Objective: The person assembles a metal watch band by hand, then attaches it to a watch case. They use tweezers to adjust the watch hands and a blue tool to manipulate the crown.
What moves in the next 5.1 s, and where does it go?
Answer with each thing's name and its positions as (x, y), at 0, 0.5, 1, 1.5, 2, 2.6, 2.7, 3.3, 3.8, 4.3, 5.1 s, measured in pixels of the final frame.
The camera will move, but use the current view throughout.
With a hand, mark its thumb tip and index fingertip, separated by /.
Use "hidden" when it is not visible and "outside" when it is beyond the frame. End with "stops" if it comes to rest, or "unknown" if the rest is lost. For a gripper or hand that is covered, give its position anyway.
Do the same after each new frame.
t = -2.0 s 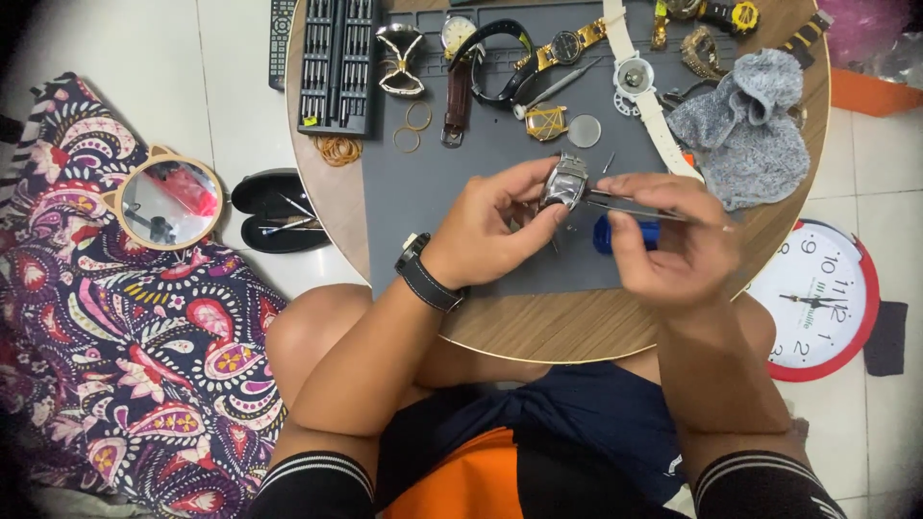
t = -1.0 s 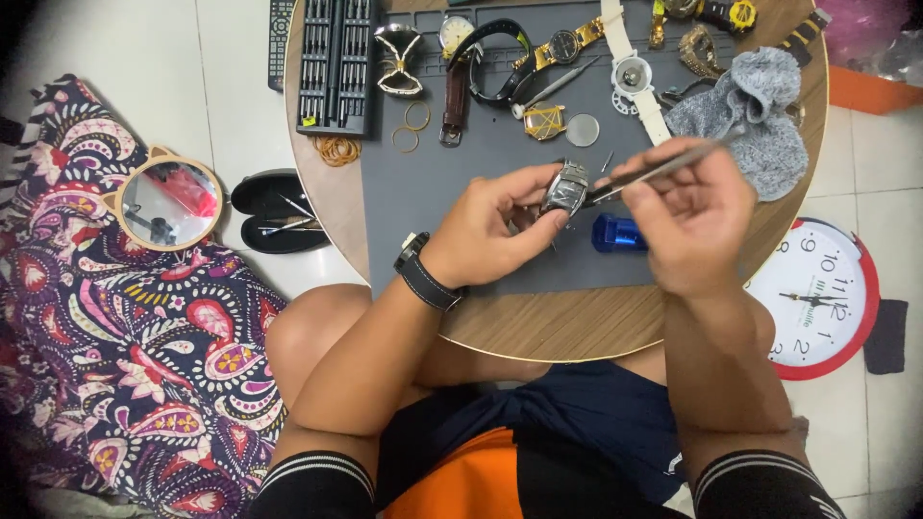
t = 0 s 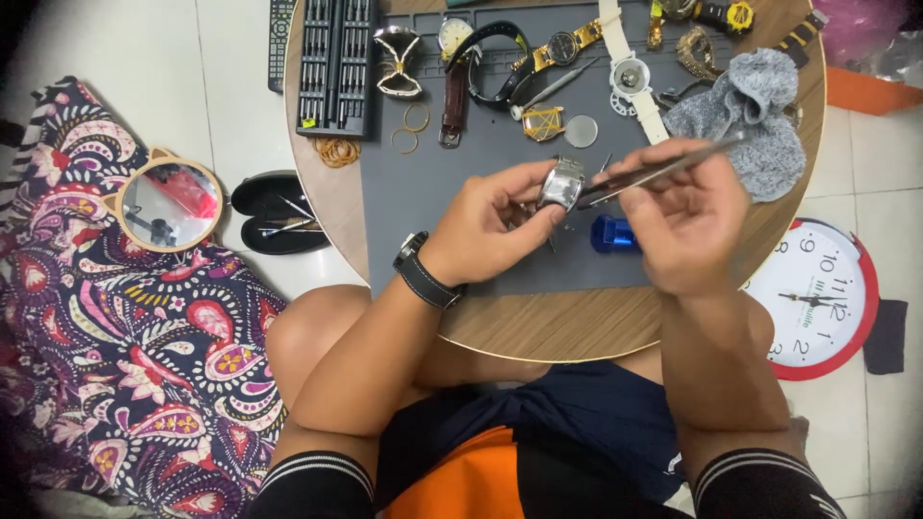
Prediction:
metal tweezers with black tips: (658, 170) (656, 163) (649, 206) (653, 192) (655, 164) (656, 165) (654, 170) (657, 164) (652, 188) (636, 223) (647, 194)
right hand: (626, 185)/(648, 157) (622, 183)/(638, 156) (602, 204)/(631, 192) (621, 202)/(643, 178) (625, 185)/(644, 153) (623, 188)/(639, 157) (622, 189)/(641, 159) (624, 185)/(643, 153) (615, 199)/(632, 182) (602, 213)/(621, 200) (614, 201)/(634, 184)

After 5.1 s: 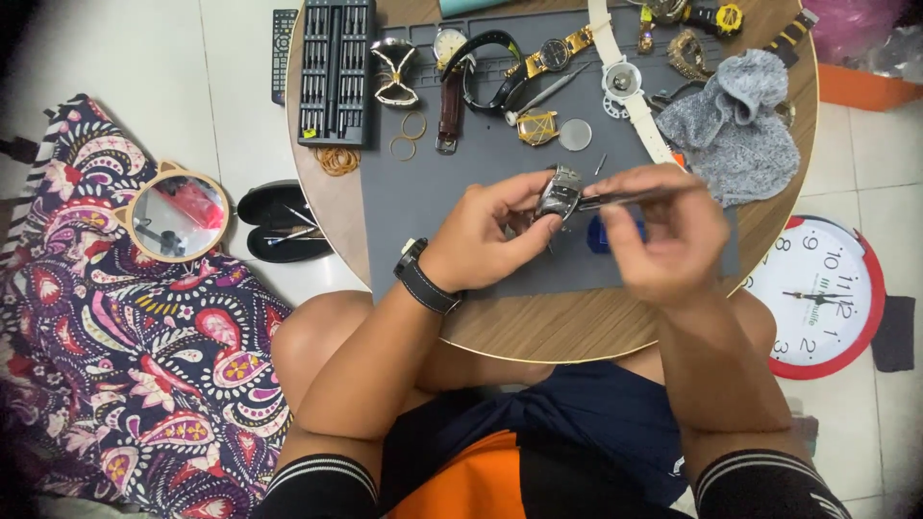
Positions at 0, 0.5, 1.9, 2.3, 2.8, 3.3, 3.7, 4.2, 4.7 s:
metal tweezers with black tips: (637, 196) (628, 220) (643, 192) (644, 161) (640, 196) (623, 226) (648, 169) (648, 166) (647, 187)
right hand: (606, 203)/(624, 186) (592, 211)/(610, 198) (611, 201)/(633, 176) (616, 183)/(627, 154) (604, 204)/(623, 180) (588, 216)/(603, 200) (619, 189)/(636, 156) (615, 189)/(629, 155) (611, 202)/(621, 184)

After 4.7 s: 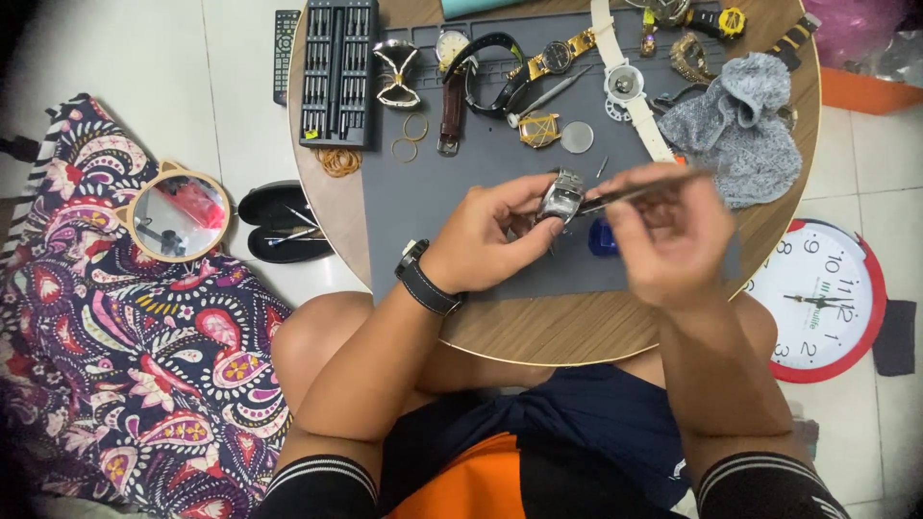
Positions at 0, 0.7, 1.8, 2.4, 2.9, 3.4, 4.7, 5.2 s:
metal tweezers with black tips: (648, 189) (648, 173) (636, 222) (653, 194) (631, 236) (634, 234) (656, 202) (659, 187)
right hand: (612, 203)/(622, 186) (616, 193)/(632, 165) (594, 218)/(619, 202) (612, 207)/(632, 182) (594, 223)/(612, 217) (601, 222)/(619, 213) (610, 213)/(635, 201) (618, 203)/(641, 182)

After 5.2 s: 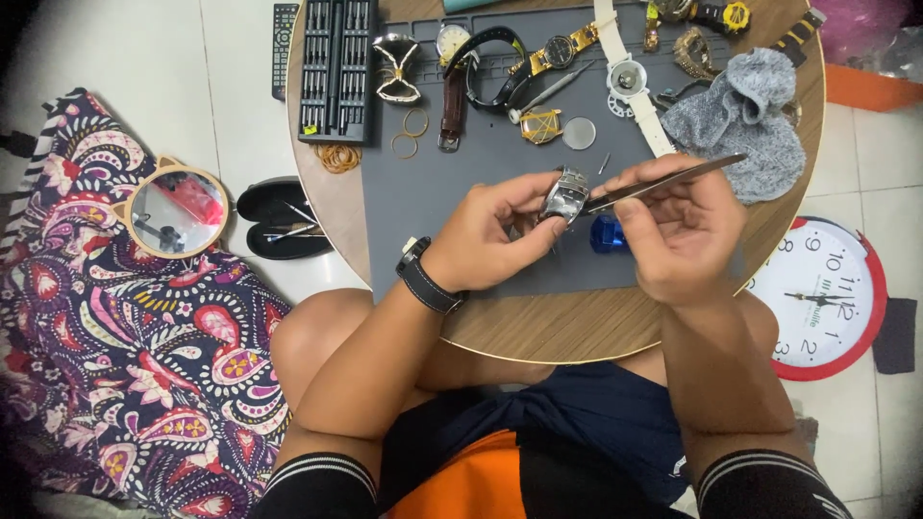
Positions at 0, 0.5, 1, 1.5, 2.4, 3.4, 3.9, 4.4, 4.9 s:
silver metal-band watch with black dial: (565, 199) (566, 199) (504, 157) (492, 159) (503, 149) (519, 174) (535, 195) (532, 195) (545, 172)
metal tweezers with black tips: (662, 183) (661, 176) (719, 134) (716, 127) (626, 141) (605, 150) stops
blue hexagonal watch tool: (609, 234) (609, 234) (609, 234) (609, 234) (609, 234) (636, 222) (569, 207) (568, 213) (600, 214)
left hand: (556, 228)/(571, 182) (556, 228)/(570, 182) (536, 192)/(517, 137) (523, 170)/(506, 136) (499, 178)/(507, 112) (500, 162)/(538, 152) (518, 176)/(558, 170) (517, 173)/(558, 164) (527, 207)/(543, 145)
right hand: (620, 199)/(643, 178) (621, 193)/(644, 171) (696, 151)/(722, 113) (687, 147)/(713, 104) (635, 154)/(640, 131) (610, 249)/(631, 194) (548, 232)/(579, 173) (554, 237)/(587, 175) (573, 242)/(614, 176)

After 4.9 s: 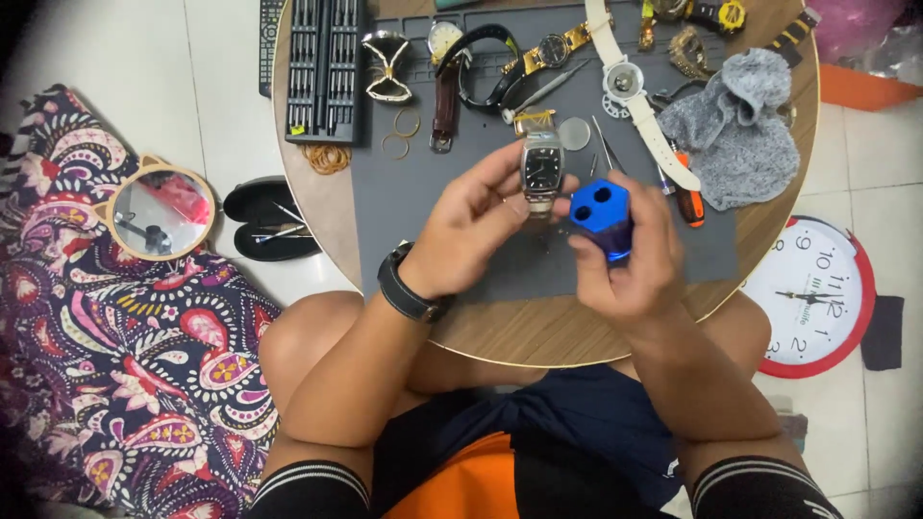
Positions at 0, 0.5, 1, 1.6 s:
silver metal-band watch with black dial: (542, 169) (562, 166) (539, 163) (518, 177)
blue hexagonal watch tool: (603, 216) (588, 209) (605, 209) (563, 223)
left hand: (524, 205)/(540, 141) (543, 219)/(549, 156) (528, 205)/(543, 152) (519, 212)/(540, 151)
right hand: (571, 241)/(613, 173) (557, 232)/(600, 168) (571, 233)/(617, 168) (561, 235)/(583, 182)

